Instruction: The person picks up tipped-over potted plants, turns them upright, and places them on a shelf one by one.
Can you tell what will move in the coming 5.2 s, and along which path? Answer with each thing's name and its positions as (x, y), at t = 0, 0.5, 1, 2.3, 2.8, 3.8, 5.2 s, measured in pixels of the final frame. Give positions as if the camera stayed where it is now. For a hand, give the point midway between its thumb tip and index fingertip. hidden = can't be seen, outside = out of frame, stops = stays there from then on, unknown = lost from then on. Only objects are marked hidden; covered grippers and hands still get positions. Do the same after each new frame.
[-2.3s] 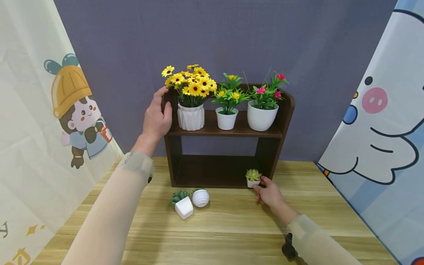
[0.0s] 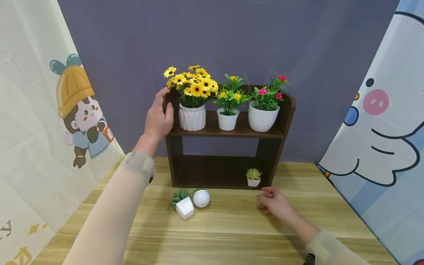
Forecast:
right hand: (262, 194) (248, 201) (230, 204) (205, 198) (204, 198) (206, 202) (210, 206)

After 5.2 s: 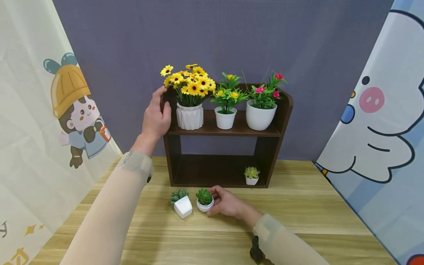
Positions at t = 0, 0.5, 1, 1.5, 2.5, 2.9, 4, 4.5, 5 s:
green succulent in round ribbed white pot: (205, 200) (205, 200) (205, 199) (214, 191) (222, 179) (222, 177) stops
right hand: (208, 205) (207, 204) (208, 203) (217, 196) (225, 184) (226, 181) (225, 179) (225, 180) (227, 184)

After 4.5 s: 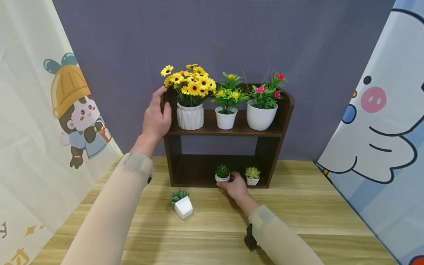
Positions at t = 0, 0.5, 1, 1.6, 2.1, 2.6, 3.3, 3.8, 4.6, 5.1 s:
right hand: (225, 180) (228, 185) (230, 196) (222, 213) (204, 215) (192, 211) (184, 209) (184, 209) (188, 212) (192, 213)

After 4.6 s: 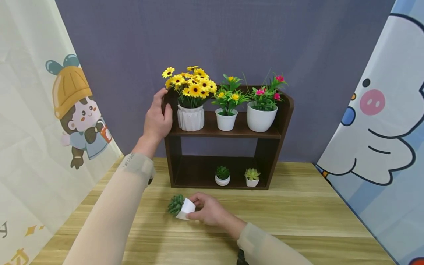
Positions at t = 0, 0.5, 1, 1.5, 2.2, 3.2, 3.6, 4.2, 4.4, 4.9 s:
dark green succulent in square white pot: (182, 208) (184, 207) (187, 207) (189, 207) (191, 207) (190, 197) (192, 186) (193, 178) stops
right hand: (188, 213) (192, 214) (195, 215) (196, 217) (196, 214) (195, 203) (196, 190) (197, 182) (197, 181) (197, 179)

